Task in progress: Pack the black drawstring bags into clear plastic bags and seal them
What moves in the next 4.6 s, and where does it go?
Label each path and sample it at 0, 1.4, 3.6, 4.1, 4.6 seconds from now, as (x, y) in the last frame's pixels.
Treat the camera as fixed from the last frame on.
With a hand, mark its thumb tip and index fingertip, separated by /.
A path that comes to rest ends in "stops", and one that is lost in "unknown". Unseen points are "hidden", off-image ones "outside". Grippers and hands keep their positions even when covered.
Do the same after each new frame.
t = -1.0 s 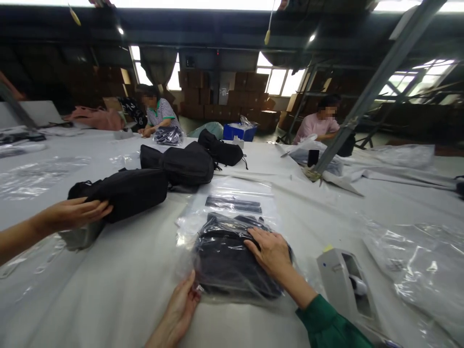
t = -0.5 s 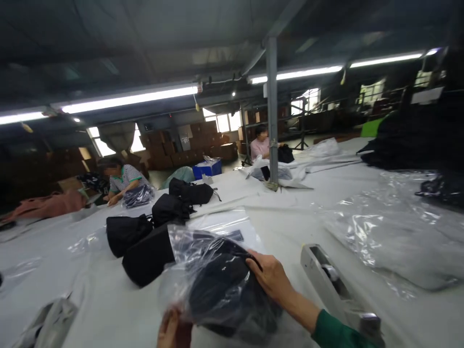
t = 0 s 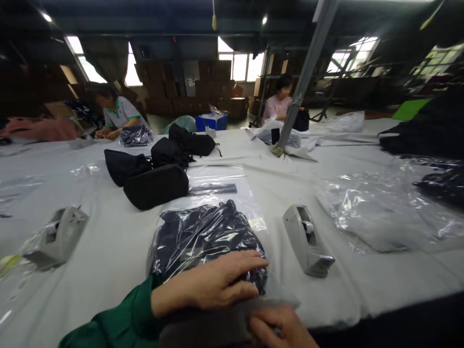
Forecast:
black bag in clear plastic packaging: (207, 253) (215, 256) (214, 223) stops
black drawstring bag with handles: hidden hidden (191, 149) (180, 151) (172, 156)
left hand: (256, 294)/(269, 263) (180, 224)/(182, 209) (182, 148)/(172, 138) (173, 146)/(171, 143) (156, 173)/(158, 168)
right hand: (249, 318)/(253, 347) (249, 217)/(241, 203) unknown

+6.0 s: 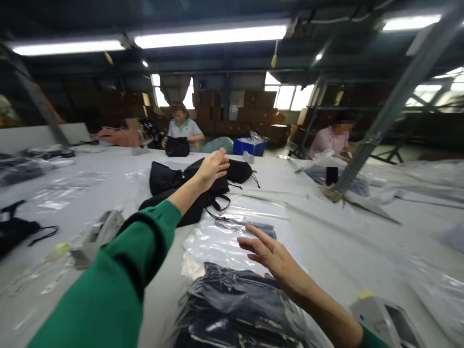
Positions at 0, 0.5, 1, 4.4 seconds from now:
small yellow backing paper scrap: (365, 293) hidden hidden (298, 245)
left hand: (221, 154)/(226, 154) (105, 35)/(123, 51) (217, 221)/(221, 203) (202, 313)/(208, 311)

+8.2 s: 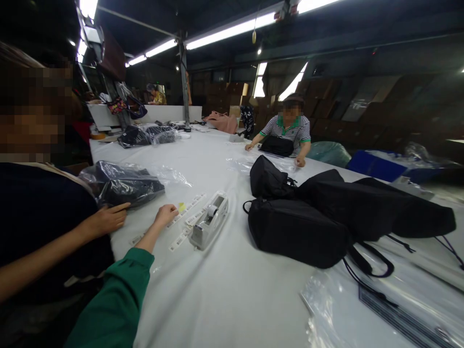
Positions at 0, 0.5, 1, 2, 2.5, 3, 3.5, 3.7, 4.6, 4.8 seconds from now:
yellow-backed label strip: (180, 209) (179, 207) outside hidden hidden outside (292, 347) (292, 346) (289, 343) (289, 343)
left hand: (159, 206)/(157, 205) (176, 201)/(176, 199) outside unknown

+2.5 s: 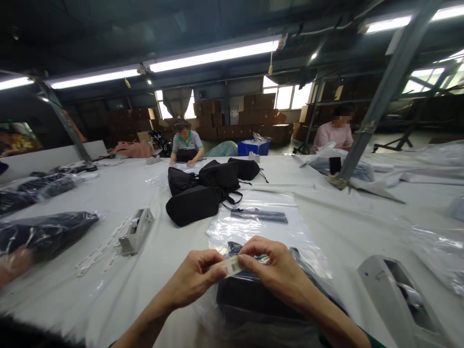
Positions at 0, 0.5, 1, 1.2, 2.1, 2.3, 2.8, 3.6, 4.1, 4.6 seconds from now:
black bag in clear plastic packaging: (272, 295) (272, 295) (272, 295) (272, 295) (272, 293) (271, 298) (270, 276) (267, 278) (267, 274) (270, 282)
yellow-backed label strip: (223, 269) (208, 267) (192, 244) stops
white barcode sticker: (232, 266) (234, 252) (286, 232) (291, 226) (272, 237) (278, 246) (275, 248) (265, 262) (264, 257) (267, 264)
left hand: (229, 266)/(223, 276) (214, 251)/(198, 268) (195, 239)/(188, 249) (216, 229)/(218, 225) (267, 263)/(273, 255) (263, 270)/(264, 259) (257, 276)/(271, 265) (248, 282)/(270, 264) (254, 272)/(272, 252) (254, 275)/(269, 260)
right hand: (241, 256)/(238, 263) (241, 249)/(240, 258) (293, 235)/(288, 232) (296, 229)/(293, 227) (279, 237)/(277, 236) (281, 246)/(281, 245) (275, 241)/(279, 250) (266, 258)/(267, 260) (268, 266)/(268, 267) (270, 255)/(269, 258)

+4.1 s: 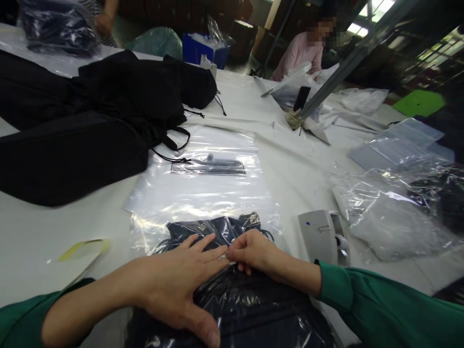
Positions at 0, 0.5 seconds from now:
right hand: (228, 256)/(230, 261) (233, 246)/(230, 244)

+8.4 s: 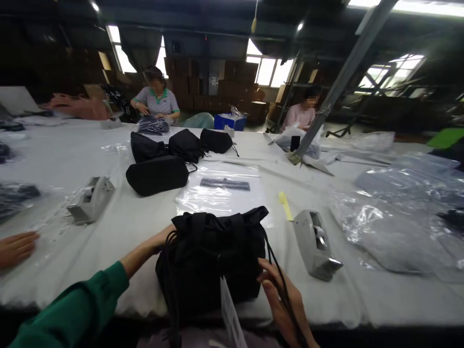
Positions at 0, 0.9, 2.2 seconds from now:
black drawstring bag with handles: (214, 266) (213, 252) (213, 241)
right hand: (265, 280)/(259, 265) (279, 237)/(282, 215) (244, 197)/(231, 192)

